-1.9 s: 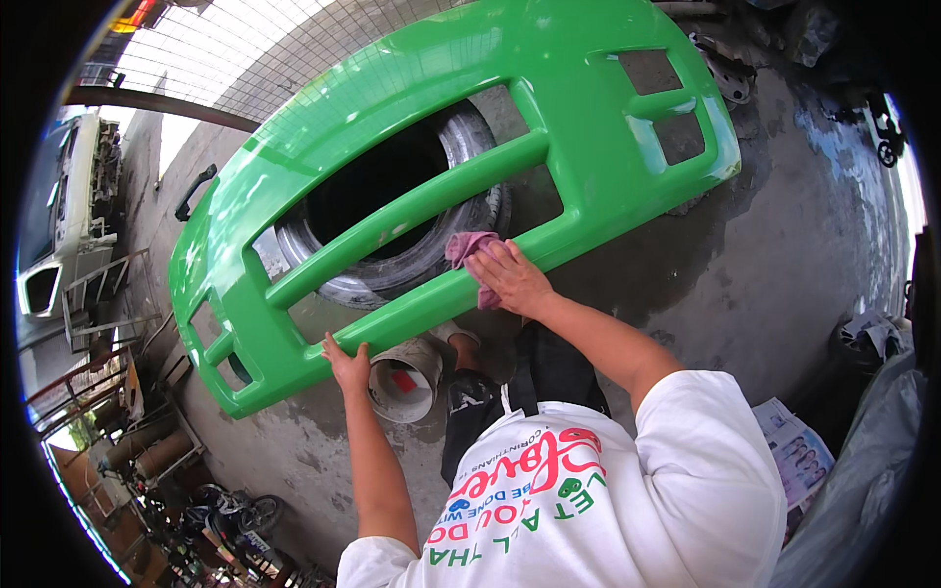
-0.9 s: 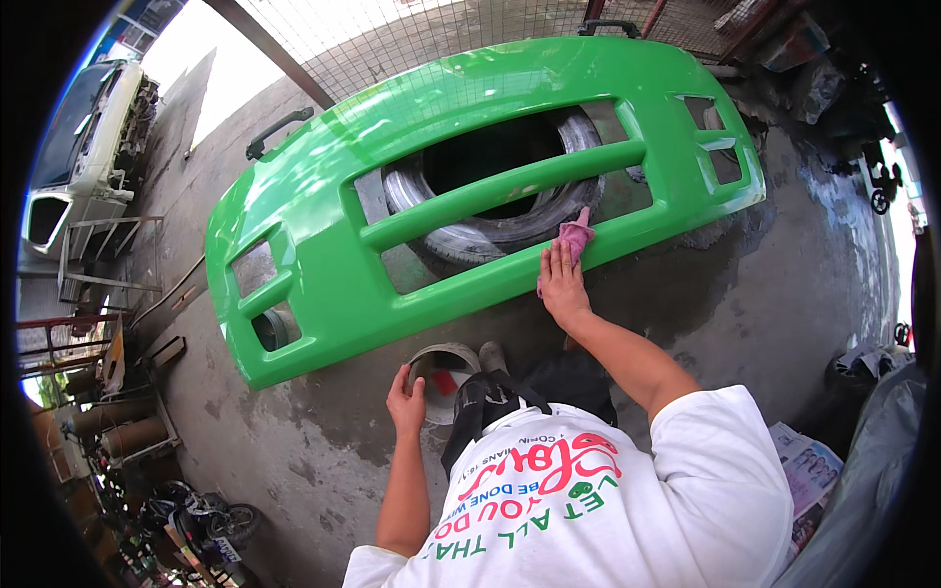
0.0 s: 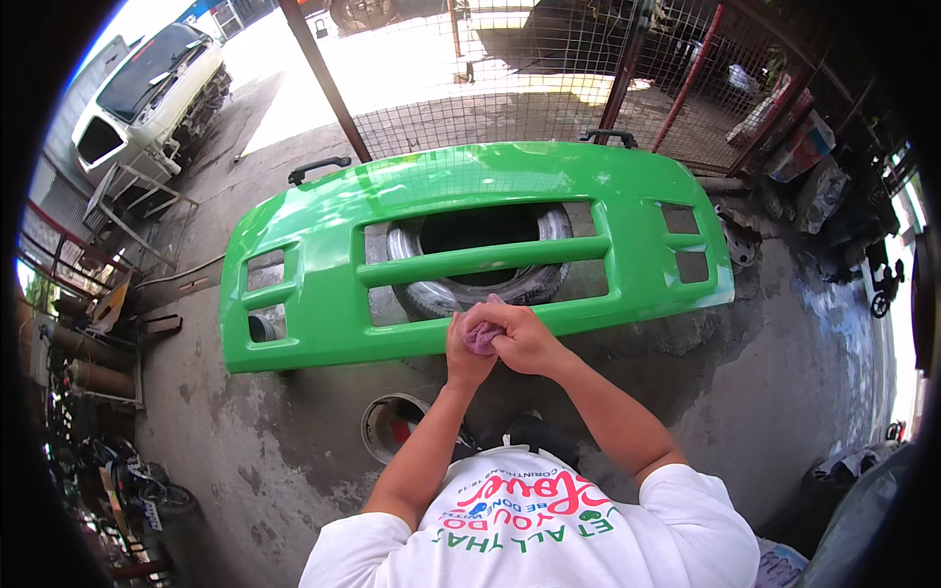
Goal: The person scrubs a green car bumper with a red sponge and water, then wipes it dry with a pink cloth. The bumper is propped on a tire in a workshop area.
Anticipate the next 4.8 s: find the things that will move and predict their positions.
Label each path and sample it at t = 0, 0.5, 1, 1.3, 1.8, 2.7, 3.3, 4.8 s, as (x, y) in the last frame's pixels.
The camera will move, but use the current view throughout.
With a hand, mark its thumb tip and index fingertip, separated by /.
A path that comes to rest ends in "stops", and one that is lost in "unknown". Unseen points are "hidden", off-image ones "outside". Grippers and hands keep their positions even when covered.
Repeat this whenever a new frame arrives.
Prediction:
pink cloth: (484, 337) (451, 395) (274, 489) (251, 490) (332, 427) (380, 393) (302, 389) (260, 313)
left hand: (509, 342)/(479, 306) (461, 407)/(437, 360) (231, 460)/(281, 392) (231, 487)/(246, 470) (319, 410)/(324, 408) (342, 380)/(357, 374) (274, 379)/(279, 397) (243, 309)/(239, 310)
right hand: (498, 333)/(477, 321) (445, 449)/(436, 377) (264, 489)/(248, 470) (265, 506)/(260, 499) (327, 444)/(331, 428) (449, 412)/(467, 387) (309, 375)/(322, 373) (307, 353)/(308, 360)

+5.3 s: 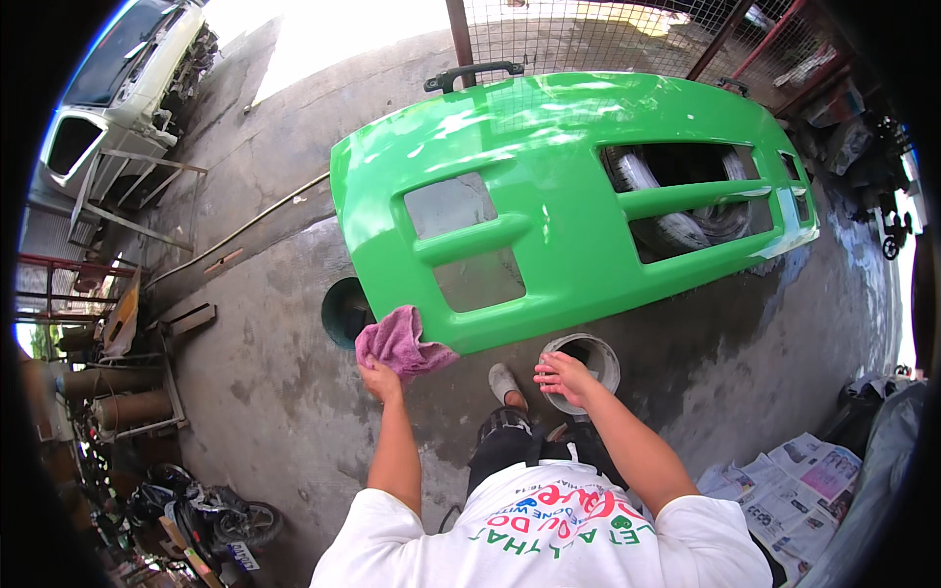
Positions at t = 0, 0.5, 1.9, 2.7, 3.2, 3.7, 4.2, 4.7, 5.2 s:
pink cloth: (400, 344) (390, 272) (657, 272) (728, 263) (743, 243) (776, 232) (764, 194) (661, 194) (569, 156)
left hand: (369, 352)/(361, 358) (415, 283)/(403, 264) (577, 331)/(569, 322) (638, 419)/(635, 421) (673, 327)/(668, 332) (760, 238)/(753, 241) (752, 285)/(748, 286) (712, 326)/(709, 326) (682, 355)/(680, 354)
right hand: (545, 356)/(540, 357) (520, 355)/(517, 352) (635, 294)/(637, 266) (725, 282)/(728, 265) (749, 259)/(745, 242) (775, 240)/(771, 224) (766, 205)/(758, 184) (665, 223)/(655, 192) (583, 174)/(565, 155)

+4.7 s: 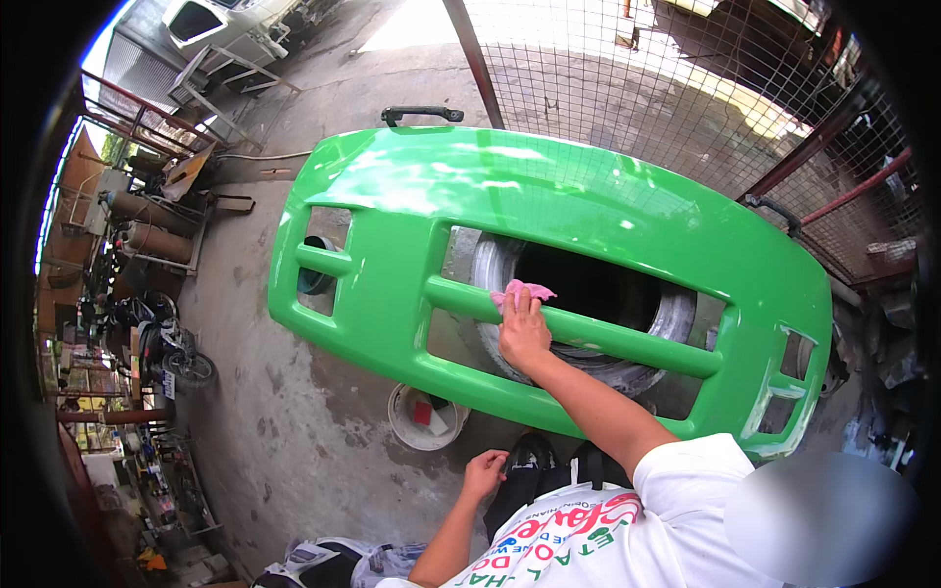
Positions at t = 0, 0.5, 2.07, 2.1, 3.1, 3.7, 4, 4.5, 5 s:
pink cloth: (522, 297) (419, 218) (743, 239) (743, 239) (764, 235) (813, 273) (821, 306) (785, 279) (732, 287)
left hand: (503, 456)/(508, 454) (458, 453)/(465, 452) (475, 406)/(411, 389) (477, 409)/(412, 390) (493, 375)/(477, 342) (661, 388)/(636, 372) (653, 401)/(642, 410) (672, 395)/(662, 396) (681, 396)/(668, 416)
right hand: (503, 327)/(513, 291) (420, 240)/(419, 216) (725, 233)/(738, 232) (729, 236)/(743, 237) (756, 240)/(762, 231) (810, 277)/(814, 271) (823, 308)/(823, 309) (772, 276)/(779, 268) (723, 299)/(727, 276)

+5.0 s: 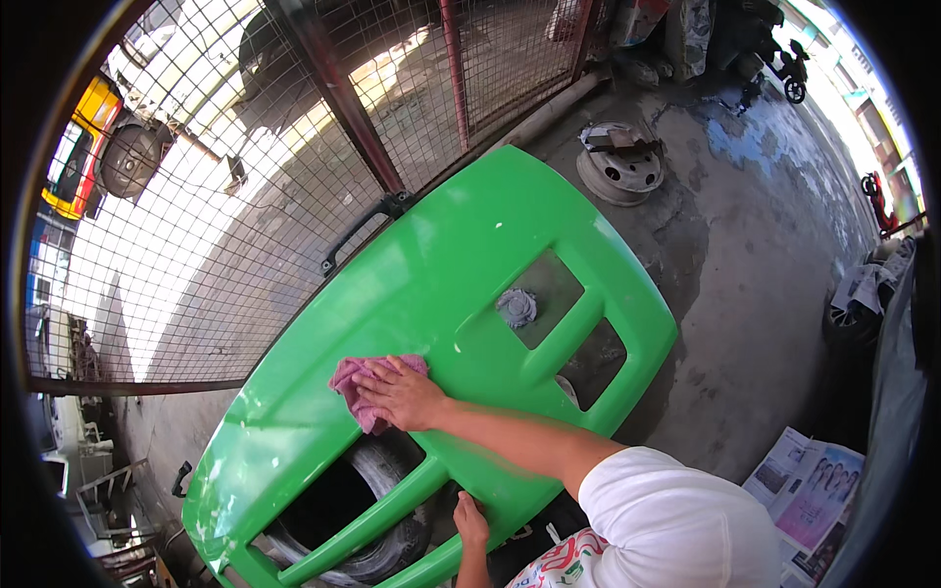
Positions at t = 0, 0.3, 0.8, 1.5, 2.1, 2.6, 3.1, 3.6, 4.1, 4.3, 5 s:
pink cloth: (373, 387) (489, 225) (628, 290) (586, 252) (584, 278) (538, 416) (595, 408) (606, 289) (614, 410) (540, 497) (472, 321)
left hand: (461, 490)/(481, 501) (447, 495)/(470, 501) (438, 494)/(455, 497) (458, 490)/(474, 494) (465, 490)/(481, 495) (464, 484)/(481, 487) (456, 486)/(469, 481) (464, 493)/(471, 488) stops
right hand: (375, 414)/(358, 389) (478, 239)/(487, 214) (629, 294)/(642, 286) (564, 268)/(578, 241) (584, 309)/(576, 286) (518, 443)/(533, 410) (580, 433)/(595, 404) (591, 313)/(592, 283) (612, 408)/(619, 402) (537, 493)/(549, 480) (442, 343)/(480, 310)

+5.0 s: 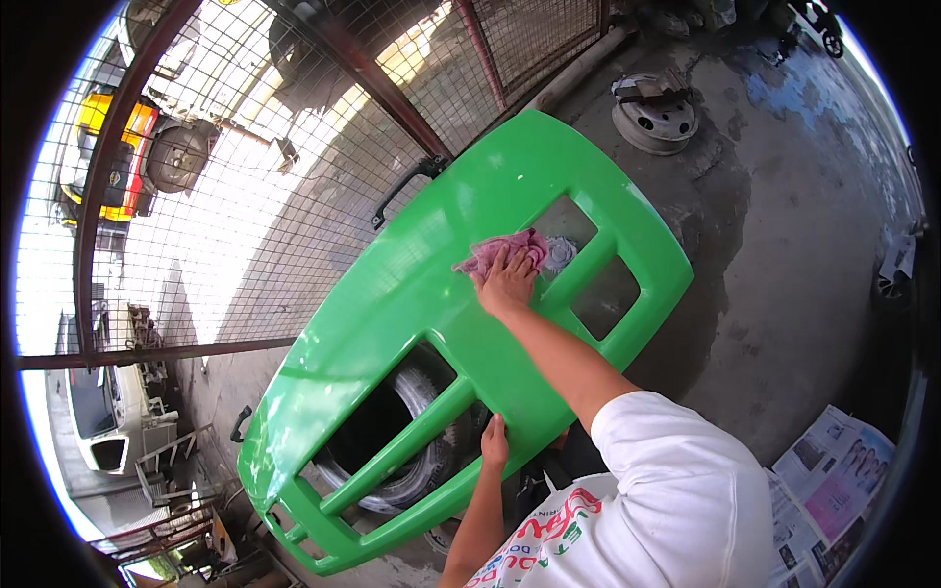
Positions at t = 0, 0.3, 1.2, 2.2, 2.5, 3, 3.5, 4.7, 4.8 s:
pink cloth: (503, 254) (558, 187) (586, 201) (316, 400) (305, 474) (361, 574) outside outside outside
left hand: (498, 414)/(505, 414) (498, 420)/(501, 416) (511, 408)/(506, 403) (558, 570)/(573, 563) (480, 559)/(483, 554) (362, 569)/(352, 562) outside outside outside
right hand: (476, 275)/(510, 245) (539, 192)/(573, 191) (580, 214)/(579, 200) (314, 418)/(307, 402) (288, 471)/(293, 469) (312, 563)/(321, 565) outside/(360, 585) outside outside

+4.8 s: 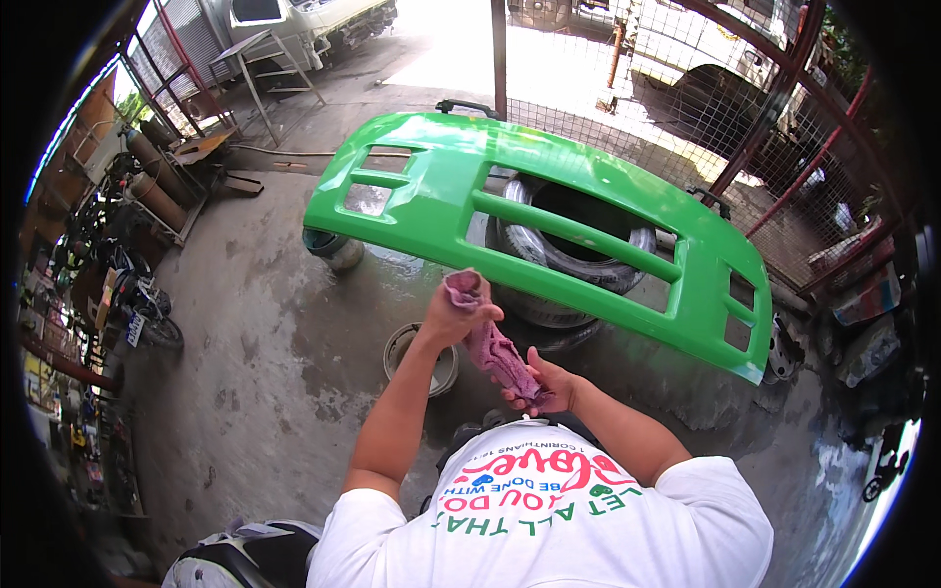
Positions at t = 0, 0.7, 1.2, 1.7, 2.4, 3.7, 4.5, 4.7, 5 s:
pink cloth: (493, 344) (492, 355) (492, 353) (407, 322) (417, 346) (416, 301) (570, 306) (586, 281) (586, 279)
left hand: (497, 313)/(484, 300) (478, 333)/(474, 312) (469, 333)/(482, 363) (455, 299)/(432, 284) (406, 348)/(409, 342) (411, 319)/(403, 305) (539, 280)/(547, 277) (558, 261)/(567, 256) (591, 255)/(601, 257)
right hand: (526, 351)/(498, 375) (503, 386)/(483, 378) (490, 343)/(489, 325) (440, 272)/(375, 321) (420, 372)/(423, 362) (436, 313)/(435, 284) (596, 325)/(598, 316) (612, 352)/(615, 338) (602, 293)/(598, 285)

